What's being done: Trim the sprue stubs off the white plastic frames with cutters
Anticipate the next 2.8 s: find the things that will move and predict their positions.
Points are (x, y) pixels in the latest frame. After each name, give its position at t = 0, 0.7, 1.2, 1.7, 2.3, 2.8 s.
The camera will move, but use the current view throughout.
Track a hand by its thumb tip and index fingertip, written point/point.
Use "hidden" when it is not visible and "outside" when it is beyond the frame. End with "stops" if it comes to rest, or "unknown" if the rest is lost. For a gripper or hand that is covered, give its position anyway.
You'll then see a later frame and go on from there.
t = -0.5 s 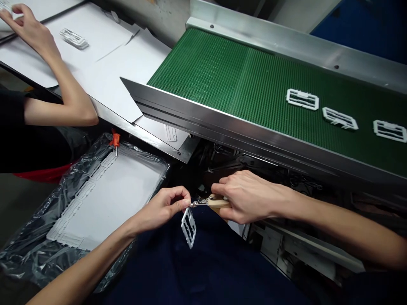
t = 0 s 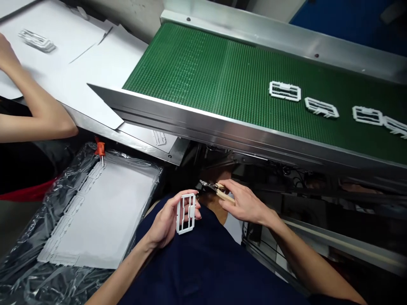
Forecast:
cutters with tan handles: (214, 189) (212, 194) (215, 182) (198, 184) (194, 185) (224, 175)
left hand: (182, 195)/(197, 194) (184, 191)/(203, 192) (186, 188)/(204, 191) (195, 189)/(207, 203) (195, 191)/(207, 203) (188, 187)/(207, 197)
right hand: (223, 199)/(217, 188) (227, 202)/(219, 187) (222, 192)/(221, 186) (207, 194)/(202, 189) (206, 195)/(200, 188) (222, 184)/(222, 181)

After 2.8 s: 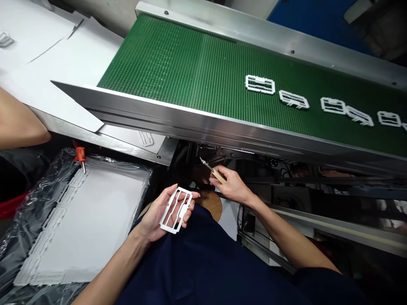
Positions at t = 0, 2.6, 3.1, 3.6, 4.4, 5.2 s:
cutters with tan handles: (213, 171) outside outside outside (260, 57) outside
white plastic frame: (176, 210) hidden hidden (220, 181) (165, 187) (171, 186)
white plastic frame: (260, 85) (260, 85) (260, 85) (260, 85) (249, 81) (285, 99)
right hand: (212, 180)/(212, 178) outside outside outside (261, 78)/(261, 63) (301, 109)/(326, 87)

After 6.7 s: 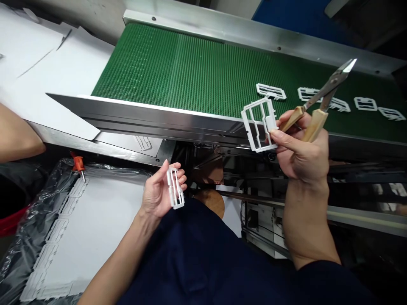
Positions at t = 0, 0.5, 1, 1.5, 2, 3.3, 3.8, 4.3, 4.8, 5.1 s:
cutters with tan handles: (321, 99) (313, 108) (286, 131) (224, 169) (216, 171) (201, 192) (214, 202) (215, 205) (215, 198) (204, 195)
white plastic frame: (176, 188) (191, 192) (191, 193) (184, 194) (171, 201) (171, 199) (180, 197) (182, 199) (179, 197) (175, 207)
white plastic frame: (260, 125) (255, 131) (241, 153) (205, 190) (198, 192) (191, 215) (196, 214) (198, 220) (194, 219) (193, 213)
left hand: (171, 163)/(180, 166) (185, 176)/(188, 174) (182, 177)/(188, 174) (179, 178)/(184, 173) (186, 179)/(189, 180) (187, 198)/(188, 205) (197, 195)/(192, 203) (199, 198)/(195, 206) (195, 195)/(192, 202) (192, 191)/(190, 194)
right hand: (272, 134)/(282, 119) (268, 139)/(276, 126) (255, 158)/(259, 146) (216, 189)/(216, 178) (207, 192)/(208, 183) (195, 208)/(194, 202) (226, 208)/(215, 194) (234, 208)/(227, 200) (228, 202)/(230, 201) (198, 215)/(201, 207)

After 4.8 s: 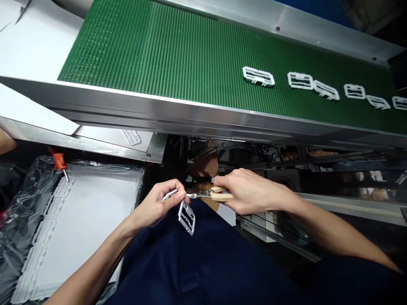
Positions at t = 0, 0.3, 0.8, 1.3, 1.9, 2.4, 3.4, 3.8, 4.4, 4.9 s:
cutters with tan handles: (209, 194) (197, 191) (209, 188) (214, 180) (205, 185) (213, 187) (212, 172) (207, 172) (200, 178) (193, 183)
white plastic frame: (170, 195) (166, 205) (178, 196) (171, 205) (174, 201) (177, 196) (165, 208) (167, 208) (167, 196) (165, 193)
white plastic frame: (186, 217) (185, 211) (193, 193) (197, 190) (190, 193) (186, 190) (189, 199) (187, 199) (170, 193) (168, 189)
left hand: (187, 192)/(183, 200) (184, 188)/(183, 191) (194, 195)/(189, 195) (188, 187)/(191, 179) (185, 187)/(191, 174) (195, 197)/(194, 178) (183, 184)/(184, 183) (186, 181)/(188, 178) (164, 172)/(176, 171) (160, 169)/(171, 166)
right hand: (222, 198)/(224, 196) (191, 211)/(195, 203) (198, 195)/(201, 193) (201, 189)/(204, 189) (194, 199)/(197, 190) (209, 193)/(209, 185) (201, 190)/(204, 181) (195, 189)/(198, 182) (191, 190)/(195, 188) (183, 197)/(186, 194)

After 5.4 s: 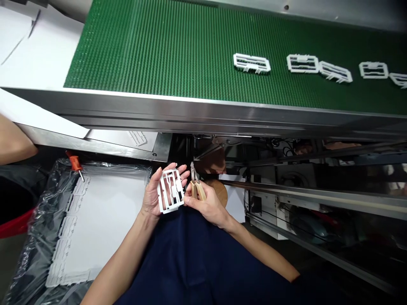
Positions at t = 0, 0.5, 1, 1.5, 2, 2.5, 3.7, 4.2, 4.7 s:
cutters with tan handles: (196, 182) (195, 184) (204, 183) (203, 187) (208, 172) (170, 179) hidden (140, 132) (140, 132)
white plastic frame: (170, 191) (171, 192) (167, 206) (167, 210) (168, 205) (159, 201) hidden (91, 258) (105, 249)
white plastic frame: (172, 189) (173, 191) (171, 199) (171, 204) (171, 200) (161, 196) hidden (91, 257) (105, 247)
left hand: (164, 167)/(174, 165) (163, 167)/(180, 166) (168, 172)/(188, 178) (171, 178)/(188, 183) (172, 177)/(183, 177) (154, 179)/(160, 174) (82, 262)/(81, 267) (96, 252)/(93, 263) (109, 245)/(102, 256)
right hand: (185, 199)/(189, 194) (184, 201)/(188, 195) (209, 187)/(206, 177) (209, 189)/(208, 184) (206, 180)/(211, 180) (168, 193)/(172, 188) (154, 159)/(149, 143) (110, 193)/(107, 188) (115, 193)/(119, 186)

